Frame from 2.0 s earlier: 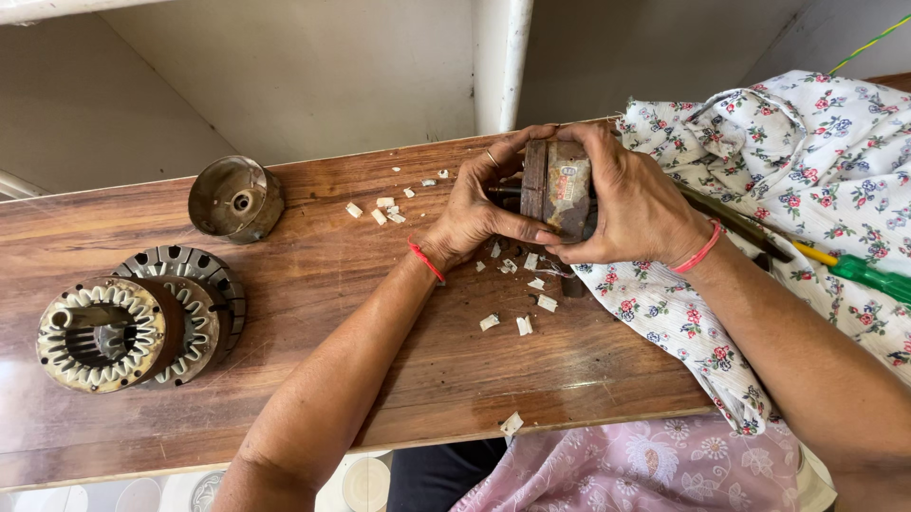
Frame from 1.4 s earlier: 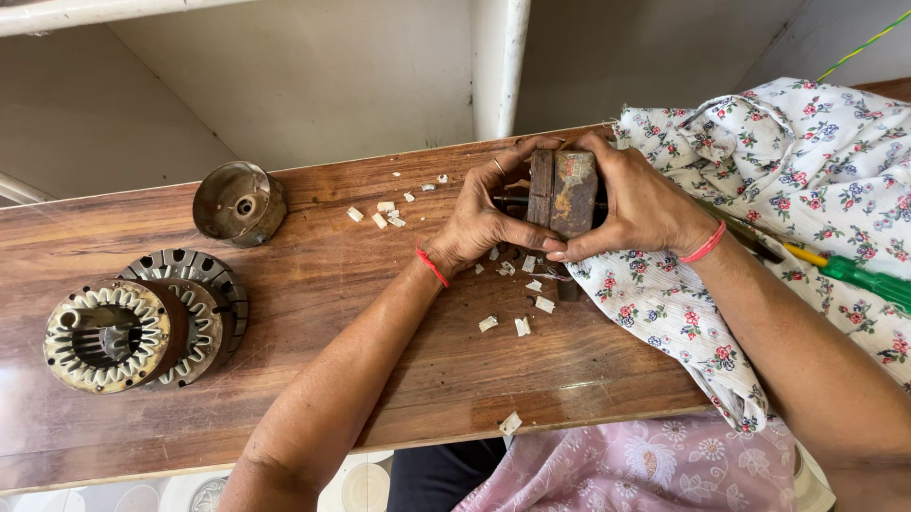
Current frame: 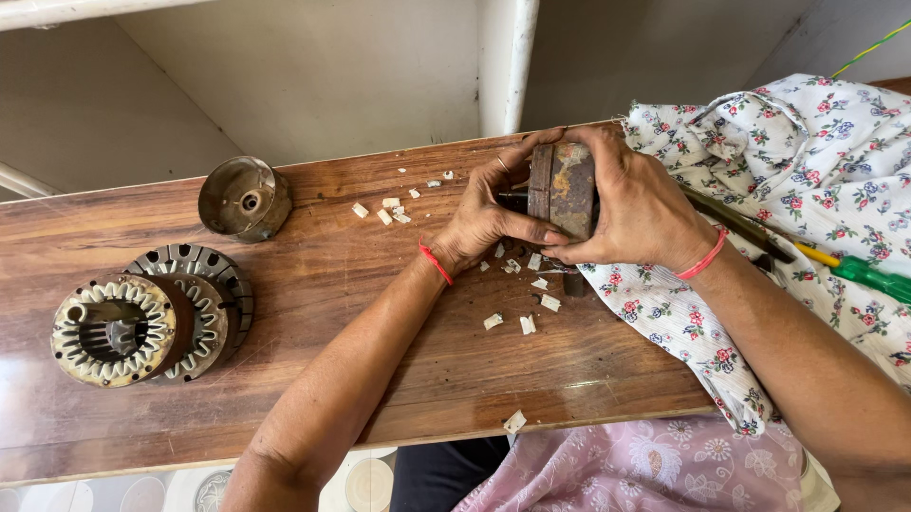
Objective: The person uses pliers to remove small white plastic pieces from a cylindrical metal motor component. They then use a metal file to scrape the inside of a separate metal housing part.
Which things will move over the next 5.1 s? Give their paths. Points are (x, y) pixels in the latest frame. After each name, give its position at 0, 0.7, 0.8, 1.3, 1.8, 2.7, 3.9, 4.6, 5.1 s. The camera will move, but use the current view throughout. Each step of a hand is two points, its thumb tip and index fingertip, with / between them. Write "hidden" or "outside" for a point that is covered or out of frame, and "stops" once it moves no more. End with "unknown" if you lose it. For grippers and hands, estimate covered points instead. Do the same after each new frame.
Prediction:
rusty cylindrical motor with shaft: (562, 191) (557, 164) (560, 161) (543, 160) (538, 152) (544, 160) (550, 162) stops
pliers with olive handles: (729, 220) (729, 220) (729, 220) (662, 201) (666, 191) (608, 133) (644, 139) (665, 116) (737, 111)
left hand: (554, 245)/(556, 132) (587, 209)/(556, 130) (587, 204)/(561, 134) (505, 152)/(530, 146) (523, 173)/(538, 160) (526, 171)/(530, 148) (534, 180)/(532, 141) (532, 182)/(532, 137) (534, 182)/(541, 137)
right hand: (549, 253)/(573, 129) (545, 217)/(604, 110) (543, 222)/(603, 105) (670, 247)/(694, 201) (680, 226)/(693, 181) (656, 208)/(654, 108) (655, 202)/(672, 114) (677, 184)/(698, 105) (719, 151)/(753, 123)

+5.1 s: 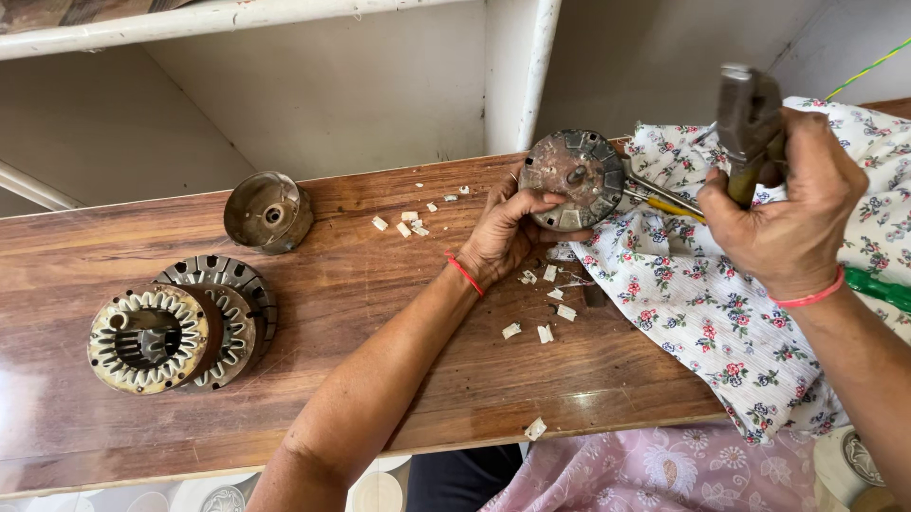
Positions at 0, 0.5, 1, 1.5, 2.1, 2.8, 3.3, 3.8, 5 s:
rusty cylindrical motor with shaft: (572, 179) (574, 179) (579, 195) (579, 192) (578, 186) (569, 173) (576, 179) (574, 179) (584, 207)
pliers with olive handles: (749, 135) (803, 100) (695, 83) (685, 33) (647, 127) (661, 186) (736, 148) (699, 205) (621, 120)
left hand: (554, 198)/(559, 156) (550, 193)/(556, 162) (561, 215)/(565, 164) (559, 206)/(565, 160) (559, 200)/(557, 162) (542, 168)/(543, 161) (547, 177)/(541, 161) (564, 210)/(542, 152) (563, 224)/(553, 186)
right hand: (730, 171)/(762, 146) (724, 155)/(776, 151) (723, 118)/(749, 113) (689, 80)/(722, 83) (683, 125)/(699, 106) (711, 157)/(718, 178) (707, 158)/(731, 155) (688, 191)/(664, 182) (702, 98)/(708, 77)

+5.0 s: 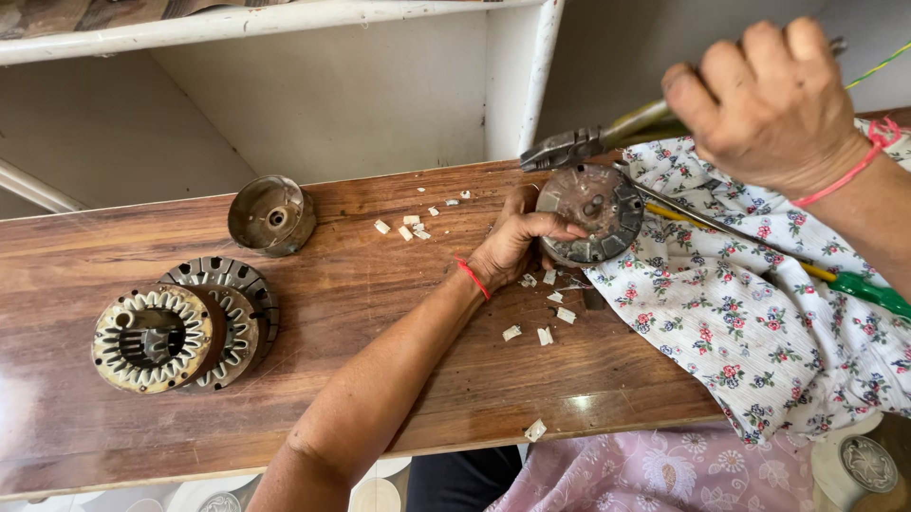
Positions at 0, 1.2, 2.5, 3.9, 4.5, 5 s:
rusty cylindrical motor with shaft: (589, 213) (560, 185) (569, 205) (541, 190) (527, 195) (529, 200)
pliers with olive handles: (626, 128) (735, 227) (735, 227) (670, 211) (665, 177) (658, 188)
left hand: (569, 230)/(558, 193) (531, 187)/(555, 174) (568, 254)/(563, 163) (544, 224)/(519, 141) (515, 227)/(520, 159) (517, 230)/(523, 166)
right hand: (705, 108)/(711, 87) (566, 251)/(562, 135) (550, 265)/(589, 130) (695, 257)/(697, 195) (685, 230)/(704, 163) (678, 247)/(695, 168)

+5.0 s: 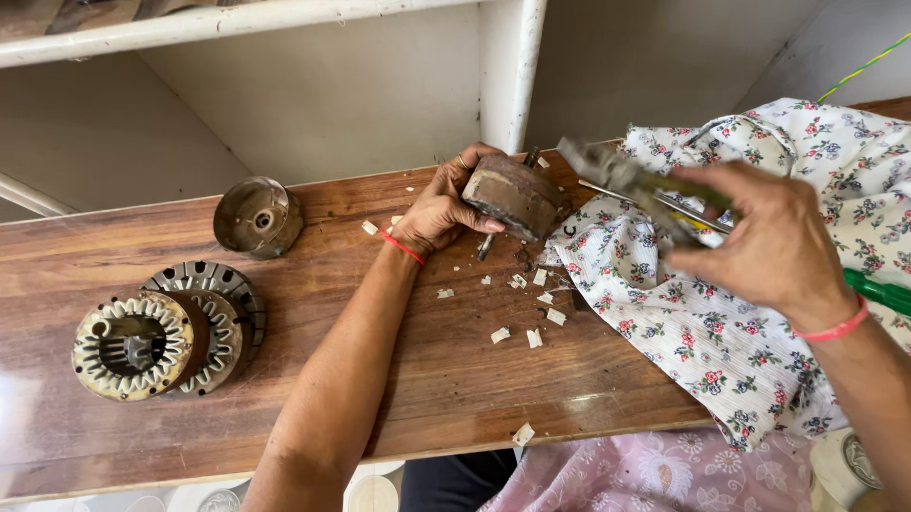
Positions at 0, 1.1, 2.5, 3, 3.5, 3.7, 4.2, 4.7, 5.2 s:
rusty cylindrical motor with shaft: (512, 198) (520, 196) (551, 227) (538, 213) (534, 218) (542, 214) (547, 209) (555, 203) (541, 209)
cup-shaped metal housing: (258, 218) (258, 218) (258, 218) (258, 218) (243, 226) (263, 209) (606, 129) (662, 129) (649, 158)
pliers with olive handles: (641, 185) (681, 176) (718, 191) stops
left hand: (501, 228)/(507, 164) (504, 231)/(513, 165) (523, 244)/(558, 183) (468, 175)/(460, 133) (308, 194)/(275, 178) (303, 175)/(289, 151) (607, 200)/(622, 115) (600, 265)/(537, 98) (554, 277)/(535, 144)
right hand: (664, 244)/(680, 164) (673, 254)/(692, 184) (576, 200)/(552, 188) (603, 220)/(621, 214) (578, 232)/(600, 220) (584, 224)/(585, 212) (594, 238)/(628, 66) (664, 206)/(638, 75) (701, 210)/(615, 102)

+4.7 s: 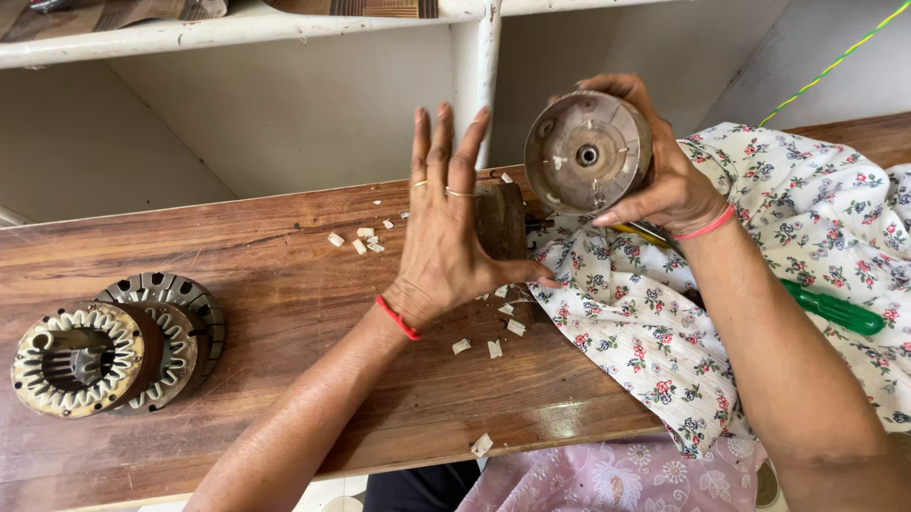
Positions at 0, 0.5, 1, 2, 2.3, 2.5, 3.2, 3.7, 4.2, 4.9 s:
rusty cylindrical motor with shaft: (501, 222) (495, 227) (497, 223) (501, 224) (476, 217) (437, 209) (403, 214) stops
cup-shaped metal housing: (588, 152) (582, 178) (575, 178) (574, 186) (580, 180) (578, 181) (575, 220) (565, 208) (530, 188) (536, 204)
white floral cloth: (769, 235) (769, 235) (769, 235) (769, 235) (769, 235) (769, 235) (769, 235) (769, 235) (769, 235) (684, 283)
left hand: (551, 282)/(474, 120) (512, 293)/(489, 163) (517, 287)/(491, 154) (517, 274)/(500, 176) (485, 261)/(469, 170) (447, 251)/(432, 161) (489, 253)/(455, 141) (486, 183)/(474, 147) (480, 157)/(523, 144) (495, 169)/(520, 151)
right hand: (607, 224)/(579, 98) (643, 228)/(562, 123) (634, 229)/(555, 127) (627, 233)/(552, 137) (638, 227)/(560, 129) (640, 221)/(561, 129) (588, 205)/(551, 148) (584, 161)/(565, 136) (581, 263)/(614, 199) (653, 215)/(642, 208)

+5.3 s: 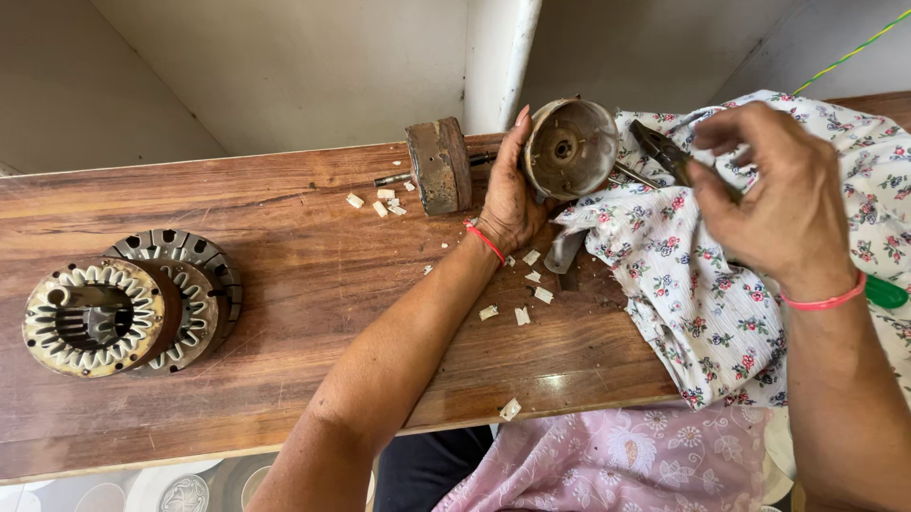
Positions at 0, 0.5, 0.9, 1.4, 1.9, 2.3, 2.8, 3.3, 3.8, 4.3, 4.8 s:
cup-shaped metal housing: (569, 149) (568, 157) (569, 161) (574, 162) (578, 165) (574, 163) (584, 171) stops
white floral cloth: (740, 270) (758, 241) (770, 200) stops
flat metal file blade: (564, 250) (564, 250) (563, 257) (560, 262) (678, 170) (612, 160) (641, 133) (630, 157) (625, 166) stops
left hand: (519, 122)/(541, 107) (511, 118)/(560, 117) (511, 116)/(563, 119) (512, 114)/(567, 116) (518, 111)/(575, 119) (538, 124)/(569, 122) (551, 127)/(579, 124) (543, 128)/(572, 124) (547, 126)/(585, 130) (544, 129)/(574, 128) (538, 131)/(569, 130)
right hand: (678, 183)/(686, 149) (772, 183)/(775, 161) (609, 272)/(571, 237) (597, 264)/(556, 238) (664, 168)/(677, 162) (589, 171)/(597, 162) (604, 144)/(610, 133) (595, 158)/(603, 154) (587, 162)/(590, 159) (584, 173)/(583, 169) (585, 165)/(586, 160)

